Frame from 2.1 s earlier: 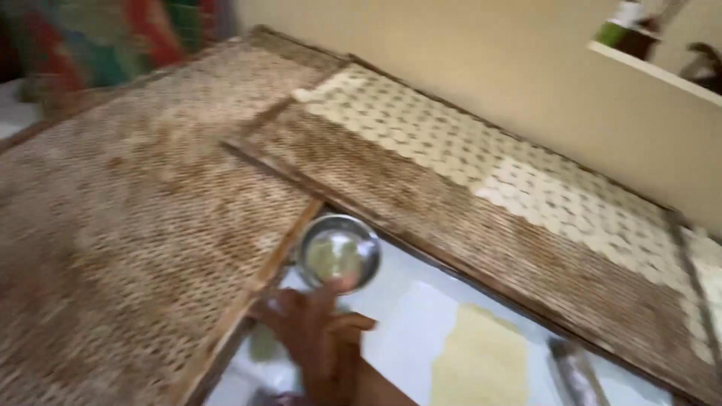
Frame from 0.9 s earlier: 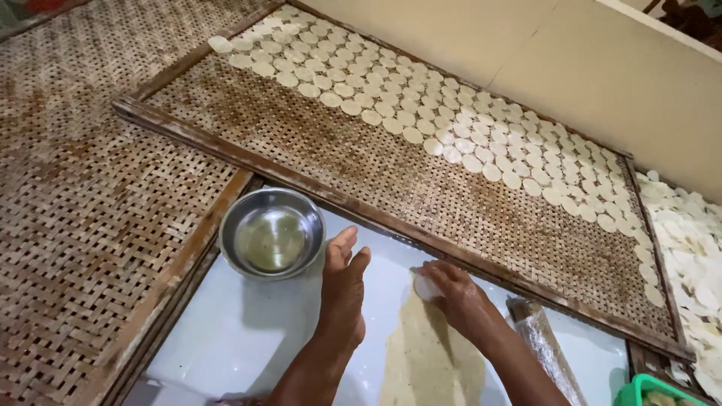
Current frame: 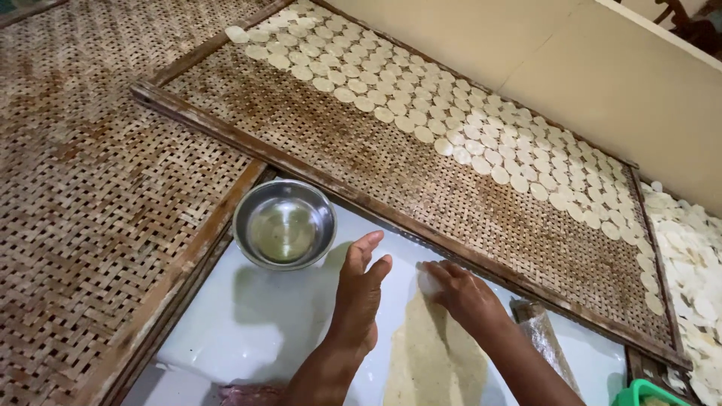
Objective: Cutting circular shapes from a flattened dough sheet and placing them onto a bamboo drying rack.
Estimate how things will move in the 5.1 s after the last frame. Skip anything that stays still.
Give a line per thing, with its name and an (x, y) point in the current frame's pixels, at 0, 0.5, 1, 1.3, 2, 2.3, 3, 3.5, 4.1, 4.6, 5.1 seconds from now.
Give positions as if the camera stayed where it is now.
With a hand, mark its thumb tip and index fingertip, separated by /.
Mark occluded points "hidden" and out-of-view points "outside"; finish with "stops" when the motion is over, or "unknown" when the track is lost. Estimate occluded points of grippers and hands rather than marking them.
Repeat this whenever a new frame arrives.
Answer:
small translucent plastic cup cutter: (430, 282) (431, 283) (432, 281) (432, 281) (479, 291) (465, 289) stops
right hand: (433, 303)/(424, 264) (443, 298)/(420, 272) (435, 298)/(430, 261) (436, 298)/(425, 264) (486, 309)/(474, 271) (473, 309)/(461, 271) (466, 308)/(452, 275) (465, 304)/(452, 270) (468, 300)/(451, 280) (459, 303)/(460, 271) (459, 300)/(467, 275)

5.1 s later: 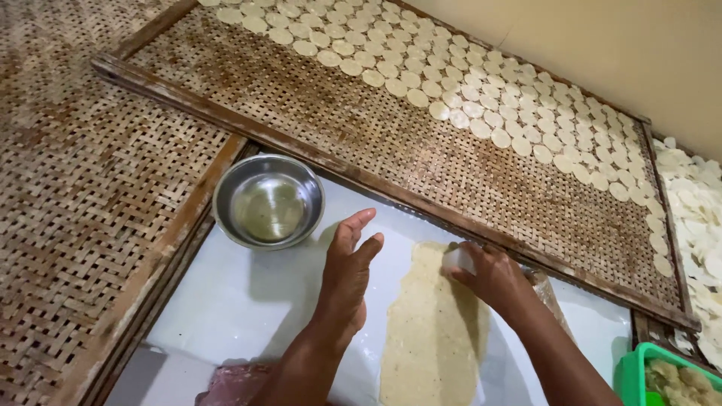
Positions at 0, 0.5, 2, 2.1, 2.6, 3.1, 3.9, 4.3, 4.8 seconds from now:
small translucent plastic cup cutter: (457, 262) (431, 283) (421, 284) (419, 285) (418, 283) (434, 270) (451, 291) (447, 290) (447, 285)
left hand: (382, 236)/(372, 207) (379, 243)/(378, 215) (378, 245)/(377, 217) (375, 245)/(375, 215) (380, 246)/(376, 216) (384, 241)/(371, 212) (389, 246)/(384, 216) (387, 245)/(380, 217) (397, 245)/(383, 215)
right hand: (454, 273)/(463, 249) (436, 302)/(427, 261) (434, 306)/(407, 271) (434, 300)/(409, 278) (416, 298)/(416, 262) (434, 286)/(435, 251) (457, 312)/(445, 272) (450, 310)/(451, 269) (445, 297)/(461, 272)

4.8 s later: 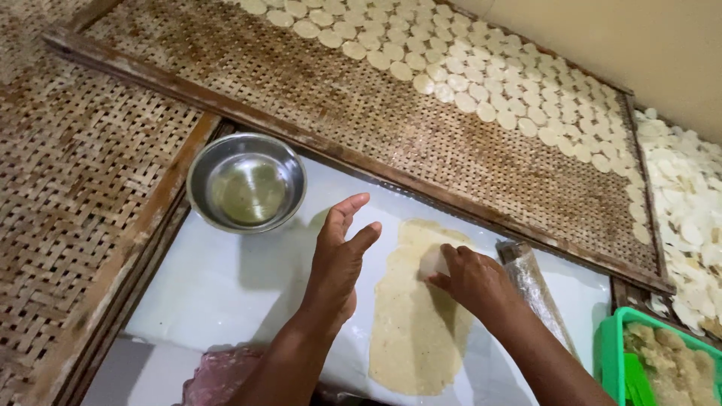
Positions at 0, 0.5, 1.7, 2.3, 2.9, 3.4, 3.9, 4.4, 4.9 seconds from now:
small translucent plastic cup cutter: (434, 265) (437, 274) (438, 271) (400, 292) (398, 291) (395, 295) (397, 290) (454, 297) (429, 296)
right hand: (432, 277)/(447, 252) (450, 292)/(435, 267) (441, 291)/(442, 249) (408, 315)/(398, 273) (403, 310)/(407, 270) (416, 314)/(383, 290) (392, 305)/(410, 279) (461, 322)/(449, 275) (434, 319)/(426, 280)

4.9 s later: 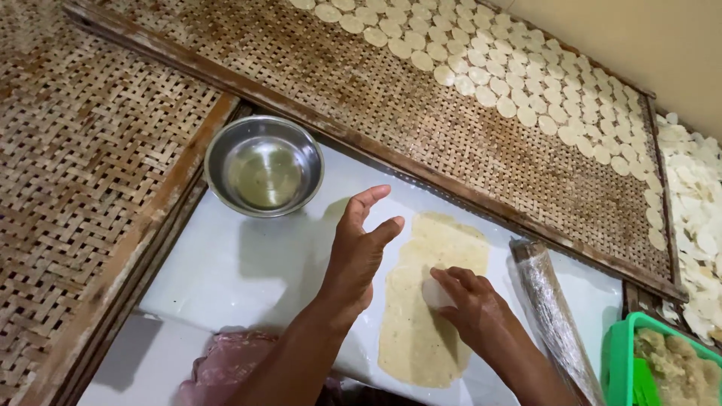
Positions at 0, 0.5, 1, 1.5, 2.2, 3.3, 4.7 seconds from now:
small translucent plastic cup cutter: (438, 292) (435, 291) (435, 293) (436, 295) (413, 319) (403, 315) (472, 315)
right hand: (442, 315)/(435, 276) (438, 315)/(434, 273) (427, 310)/(449, 266) (439, 315)/(435, 277) (415, 347)/(409, 299) (395, 333)/(416, 294) (476, 340)/(477, 293)

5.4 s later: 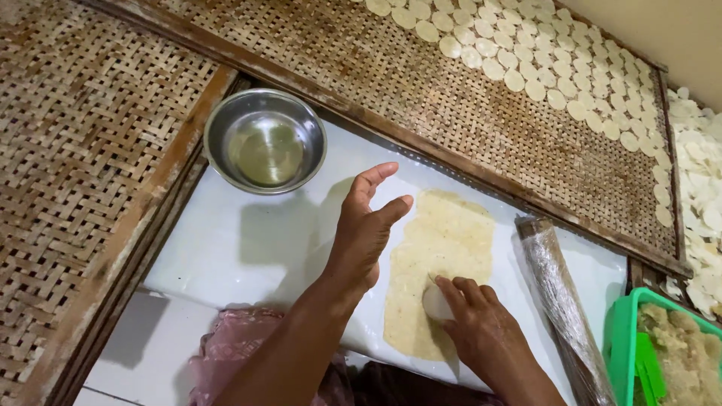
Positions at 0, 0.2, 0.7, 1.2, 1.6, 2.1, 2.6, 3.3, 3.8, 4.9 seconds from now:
small translucent plastic cup cutter: (439, 301) (436, 299) (433, 302) (434, 301) (432, 298) (427, 303) (510, 240) (484, 227) (478, 225) (476, 229)
right hand: (443, 327)/(440, 280) (439, 323)/(441, 281) (445, 327)/(440, 279) (431, 323)/(438, 279) (412, 315)/(447, 267) (430, 330)/(432, 284) (507, 263)/(516, 226) (486, 251)/(484, 209) (482, 244)/(478, 206) (473, 247)/(482, 208)

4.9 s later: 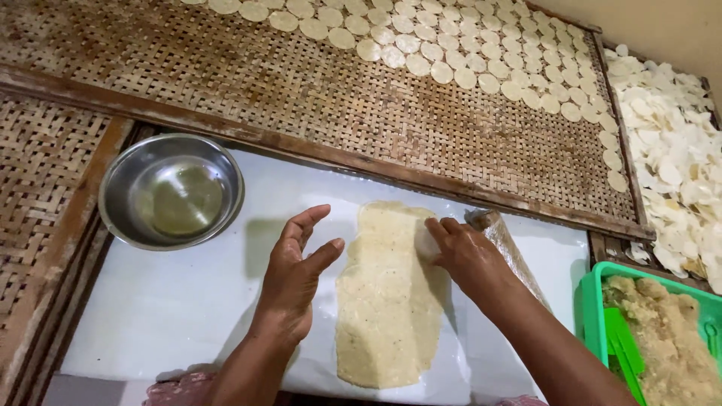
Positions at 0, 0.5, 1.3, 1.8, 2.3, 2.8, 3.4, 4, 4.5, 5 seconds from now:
small translucent plastic cup cutter: (429, 244) (433, 243) (432, 240) (460, 248) (432, 278) (427, 273) (428, 269) (430, 275) (429, 278) (465, 291)
left hand: (341, 249)/(329, 212) (339, 254)/(330, 215) (341, 251)/(330, 212) (335, 235)/(334, 210) (342, 227)/(346, 233) (339, 230)/(344, 231) (323, 222)/(340, 238) (339, 236)/(342, 234) (326, 228)/(331, 207) (336, 231)/(334, 203)
right hand: (429, 264)/(432, 220) (425, 253)/(446, 216) (434, 260)/(439, 224) (462, 268)/(463, 228) (436, 300)/(428, 262) (427, 289)/(436, 255) (425, 284)/(442, 256) (426, 285)/(441, 257) (438, 297)/(416, 265) (470, 313)/(463, 269)

